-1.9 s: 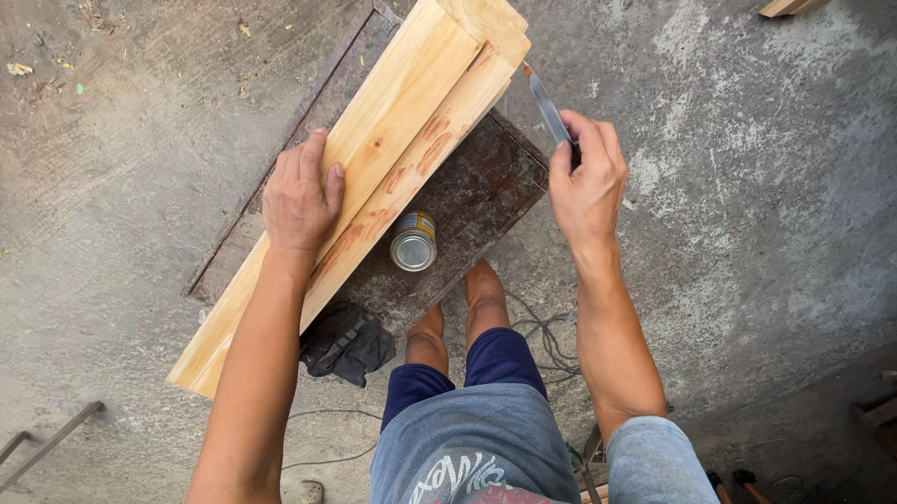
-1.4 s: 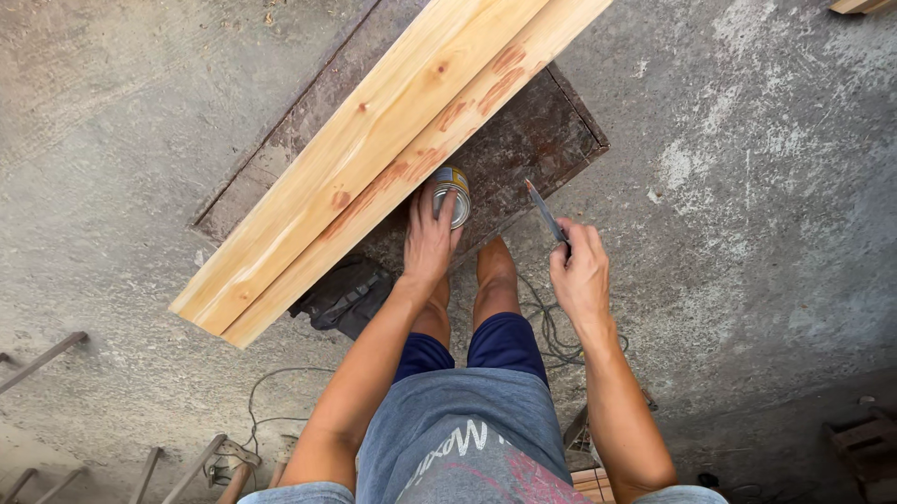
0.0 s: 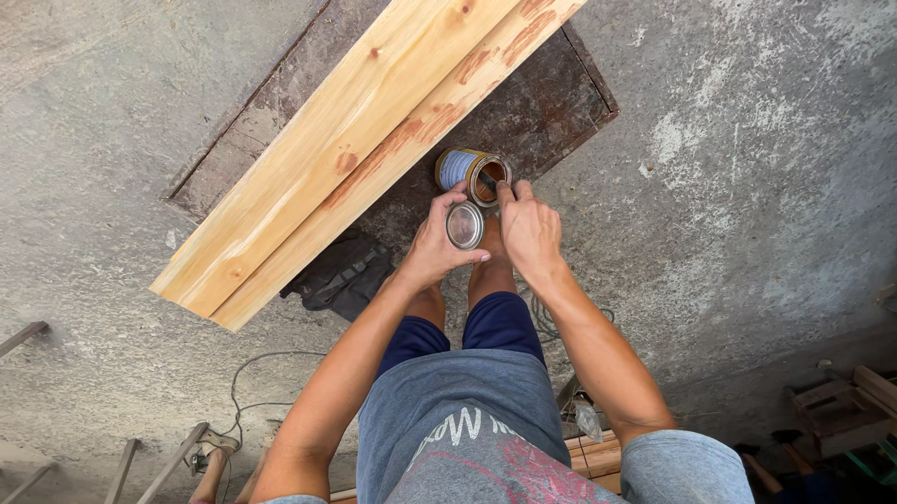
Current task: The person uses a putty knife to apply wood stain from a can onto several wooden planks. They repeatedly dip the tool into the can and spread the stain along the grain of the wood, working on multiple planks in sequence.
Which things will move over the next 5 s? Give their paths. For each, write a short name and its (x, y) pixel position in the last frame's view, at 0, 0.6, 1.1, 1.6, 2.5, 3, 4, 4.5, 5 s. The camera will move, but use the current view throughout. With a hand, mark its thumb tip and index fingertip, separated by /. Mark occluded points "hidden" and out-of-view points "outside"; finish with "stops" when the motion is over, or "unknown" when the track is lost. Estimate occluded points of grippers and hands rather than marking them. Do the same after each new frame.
putty knife with black handle: (499, 188) (538, 219) (582, 93) (580, 40) (584, 23) (553, 35) (579, 20) (564, 14) (574, 6)
round metal can lid: (464, 225) (454, 191) stops
left hand: (488, 257)/(461, 194) (471, 222)/(449, 160) (458, 219)/(469, 192) (373, 101)/(347, 49) stops
right hand: (510, 202)/(506, 185) (543, 233)/(546, 209) (571, 129)/(594, 98) (569, 69)/(593, 32) (566, 60)/(587, 23) (523, 78)/(554, 43) (541, 63)/(577, 29) (532, 61)/(565, 27) (538, 51)/(575, 17)

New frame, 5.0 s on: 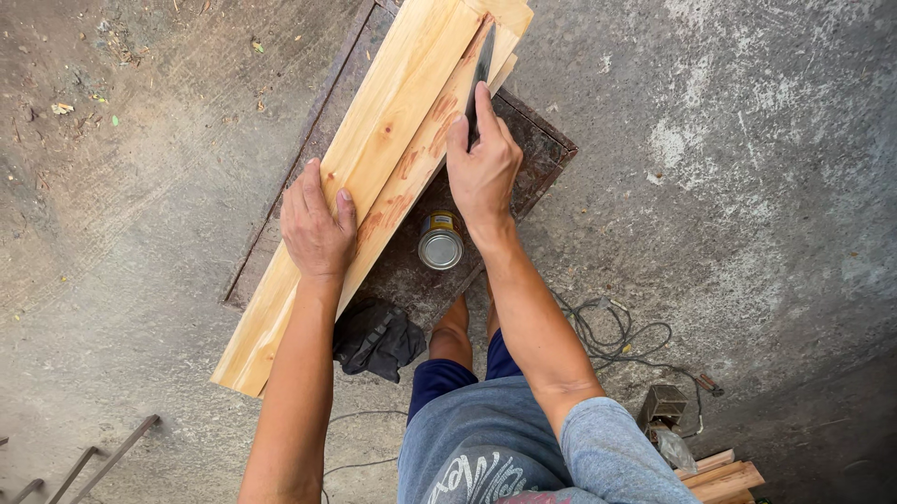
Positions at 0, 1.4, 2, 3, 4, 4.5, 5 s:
putty knife with black handle: (481, 78) (447, 121) (533, 72) (531, 60) (529, 74) (527, 46) (511, 81)
right hand: (461, 121)/(486, 86) (432, 161)/(450, 126) (547, 95)/(550, 60) (548, 85)/(545, 54) (538, 91)/(538, 60) (538, 66)/(536, 34) (523, 99)/(521, 75)

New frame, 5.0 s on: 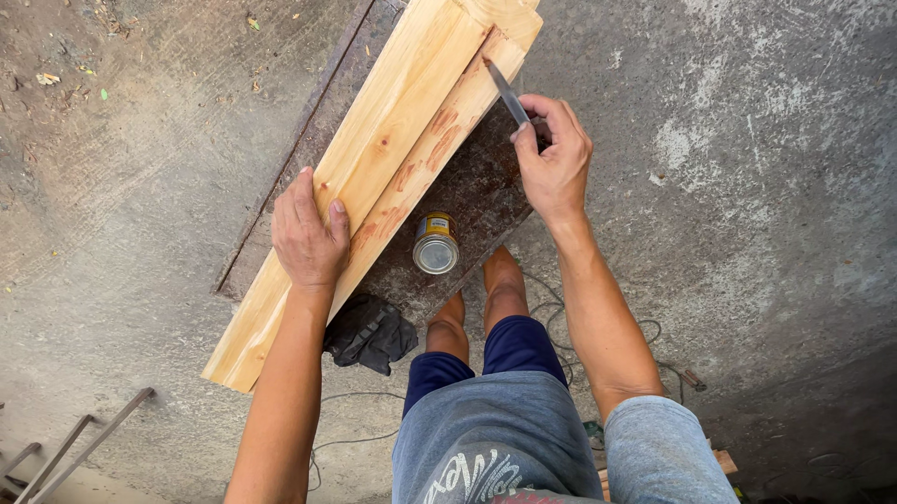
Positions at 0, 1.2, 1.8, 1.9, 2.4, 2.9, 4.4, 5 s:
putty knife with black handle: (513, 105) (547, 135) (536, 132) (523, 146) (498, 130) (477, 121) (453, 145) (463, 129)
right hand: (525, 123)/(524, 100) (558, 150)/(565, 138) (541, 145)/(546, 130) (539, 146)/(542, 133) (504, 150)/(508, 130) (478, 154)/(483, 130) (441, 172)/(454, 145) (447, 162)/(463, 134)

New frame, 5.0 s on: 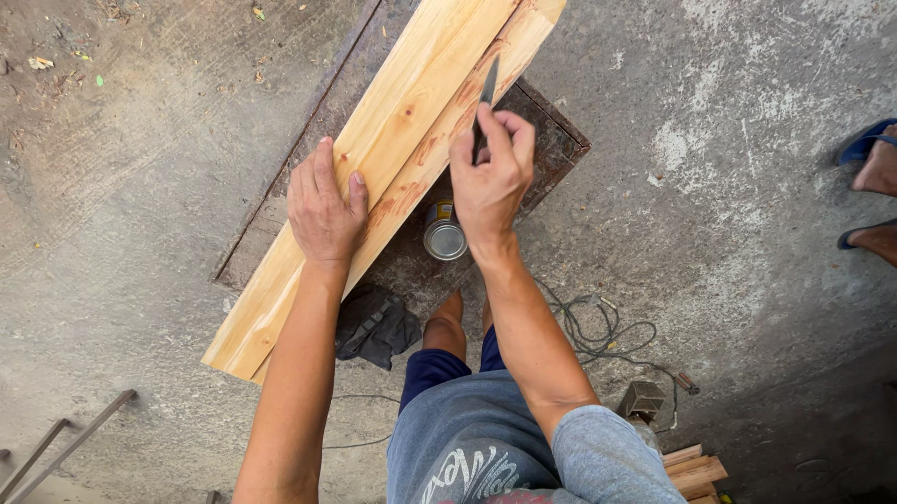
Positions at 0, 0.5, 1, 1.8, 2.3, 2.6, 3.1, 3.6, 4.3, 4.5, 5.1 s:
putty knife with black handle: (485, 101) (491, 85) (523, 59) (512, 70) (482, 91) (484, 131) (472, 95) (512, 48) (525, 104) (560, 70) (549, 65)
right hand: (467, 134)/(484, 106) (464, 119)/(483, 90) (503, 89)/(519, 59) (491, 107)/(509, 76) (467, 123)/(480, 90) (476, 161)/(487, 128) (448, 129)/(468, 96) (489, 80)/(512, 48) (523, 135)/(541, 100) (574, 86)/(577, 56) (552, 79)/(558, 56)

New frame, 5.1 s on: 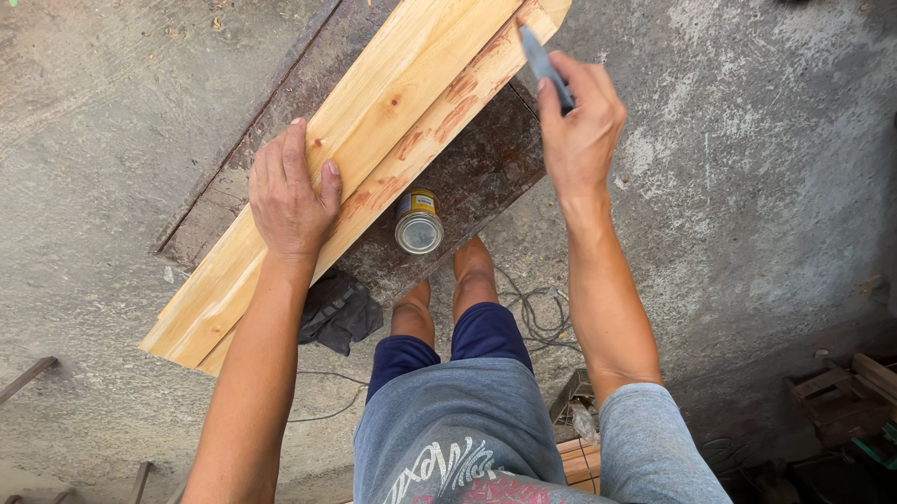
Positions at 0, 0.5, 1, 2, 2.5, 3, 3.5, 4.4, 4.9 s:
putty knife with black handle: (542, 67) (505, 108) (553, 71) (552, 210) (451, 296) (473, 222) (456, 187) (359, 345) (363, 344)
left hand: (329, 162)/(294, 120) (330, 164)/(296, 122) (326, 165)/(292, 125) (360, 244)/(418, 198) (339, 250)/(405, 198) (228, 314)/(249, 270) (195, 293)/(212, 224) (204, 383)/(184, 287) (210, 376)/(190, 285)
right hand: (544, 83)/(552, 60) (519, 109)/(524, 86) (550, 94)/(554, 75) (554, 231)/(561, 208) (455, 309)/(458, 294) (480, 234)/(472, 217) (466, 210)/(458, 188) (361, 346)/(359, 332) (364, 347)/(362, 332)

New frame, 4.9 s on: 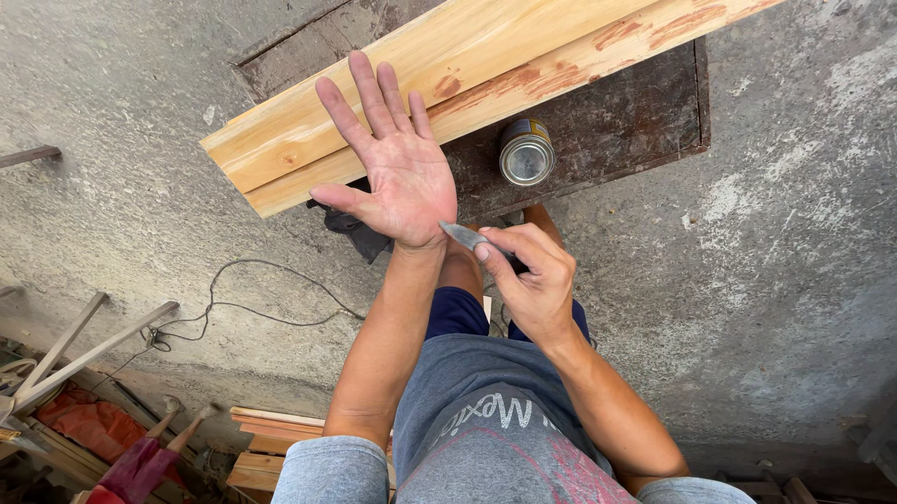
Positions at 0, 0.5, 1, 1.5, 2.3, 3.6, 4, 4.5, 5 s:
putty knife with black handle: (479, 245) (618, 192) (683, 178) (768, 100) (587, 177) (579, 215) (585, 208) (577, 212) (635, 222)
small stain can with yellow label: (526, 148) (526, 148) (526, 148) (526, 148) (526, 148) (545, 171) stops
round metal can lid: (526, 160) (526, 160) (533, 176) (520, 178) (477, 185) (516, 191) (520, 192) (517, 191) (540, 189)
left hand: (312, 200)/(325, 89) (559, 300)/(592, 208) (528, 208)/(542, 155) (528, 205)/(525, 154) (500, 202)/(474, 149) (538, 212)/(536, 173) (539, 213)/(537, 173) (537, 213)/(534, 173) (539, 215)/(565, 172)
right hand: (479, 248)/(483, 232) (599, 203)/(620, 190) (681, 203)/(697, 178) (761, 124)/(782, 100) (592, 193)/(599, 174) (596, 238)/(581, 218) (600, 225)/(592, 211) (588, 228)/(587, 207) (639, 249)/(643, 242)

